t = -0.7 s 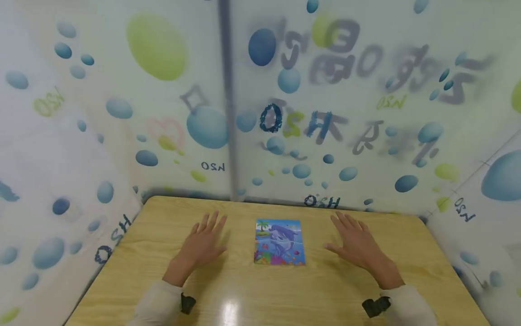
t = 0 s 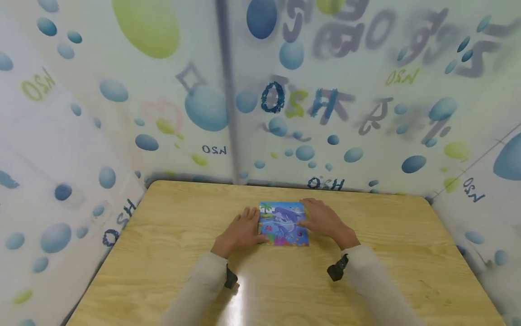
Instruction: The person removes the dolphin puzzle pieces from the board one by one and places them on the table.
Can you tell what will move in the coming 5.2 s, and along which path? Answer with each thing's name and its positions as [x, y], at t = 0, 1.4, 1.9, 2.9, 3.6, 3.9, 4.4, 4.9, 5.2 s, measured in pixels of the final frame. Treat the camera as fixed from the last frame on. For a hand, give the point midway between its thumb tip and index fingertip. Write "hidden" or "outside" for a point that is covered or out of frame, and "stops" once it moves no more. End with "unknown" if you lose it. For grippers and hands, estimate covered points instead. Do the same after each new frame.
right hand: [294, 212] [272, 211] stops

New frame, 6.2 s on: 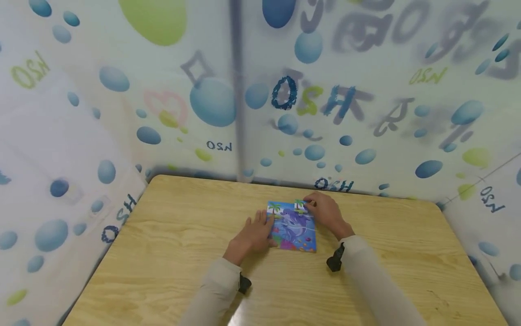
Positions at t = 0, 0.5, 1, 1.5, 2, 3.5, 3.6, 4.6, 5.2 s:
palm tree corner puzzle piece: [301, 206] [327, 209] [332, 214] hidden hidden hidden hidden hidden [331, 212]
dolphin head edge puzzle piece: [289, 209] [289, 209] [289, 209] [289, 209] [289, 209] [291, 211] [291, 210] [321, 206] [348, 212]
right hand: [300, 203] [326, 205] [330, 210] [310, 208] [293, 213] [292, 211] [291, 210] [322, 207] [351, 213]

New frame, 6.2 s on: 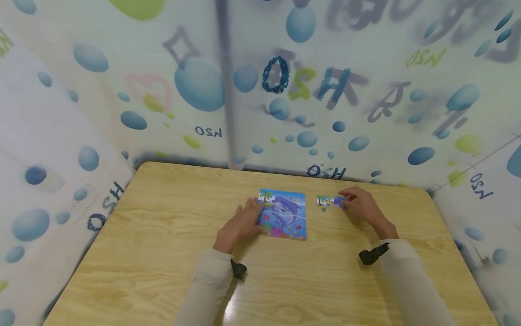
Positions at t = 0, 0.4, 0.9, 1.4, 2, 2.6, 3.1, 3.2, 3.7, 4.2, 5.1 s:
blue sky corner puzzle piece: [298, 199] [298, 199] [298, 199] [297, 200] [297, 200] [310, 198] [352, 204] [359, 206] stops
right hand: [335, 199] [295, 202] [290, 204] [293, 202] [290, 201] [306, 199] [349, 203] [356, 205] [357, 204] [331, 199] [266, 213]

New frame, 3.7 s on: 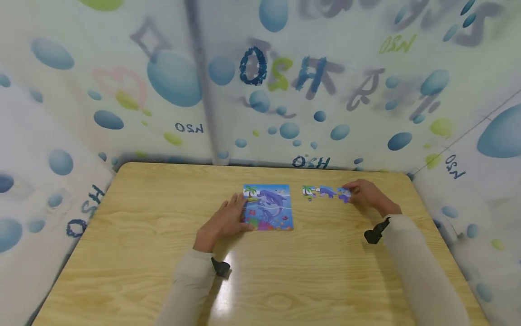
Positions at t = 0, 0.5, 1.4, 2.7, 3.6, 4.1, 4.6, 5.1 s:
blue and green shoreline puzzle piece: [252, 206] [252, 206] [251, 208] [306, 205] stops
right hand: [341, 193] [316, 189] [252, 207] [308, 203] [311, 211] [273, 207] [264, 206] [261, 203]

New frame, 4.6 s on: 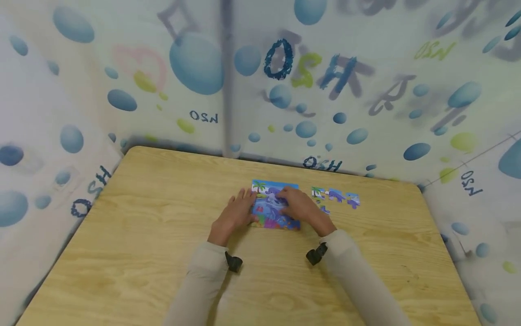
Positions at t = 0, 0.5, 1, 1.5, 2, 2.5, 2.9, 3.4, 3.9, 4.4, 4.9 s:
dolphin body center puzzle piece: [275, 205] [276, 202] [274, 204] [285, 197] [326, 205] [341, 212] [339, 212] [337, 213] hidden hidden hidden
right hand: [273, 204] [271, 201] [271, 201] [283, 201] [324, 210] [341, 220] [340, 220] [331, 213] [287, 205] [287, 206] [294, 212]

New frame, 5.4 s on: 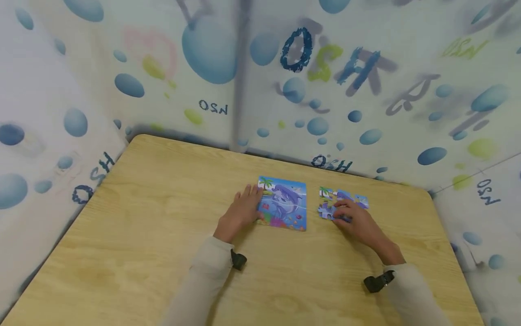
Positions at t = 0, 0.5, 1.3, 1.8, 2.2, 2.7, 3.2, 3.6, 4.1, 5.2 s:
blue water edge puzzle piece: [328, 211] [362, 213] [364, 218] stops
green coral corner puzzle piece: [265, 217] [265, 217] [265, 217] [265, 217] [267, 215] [266, 211] [266, 209] [268, 211] [299, 212] [328, 230]
right hand: [329, 221] [363, 223] [364, 222] [289, 214] [262, 213] [260, 209] [266, 204] [266, 206] [297, 209] [327, 226]

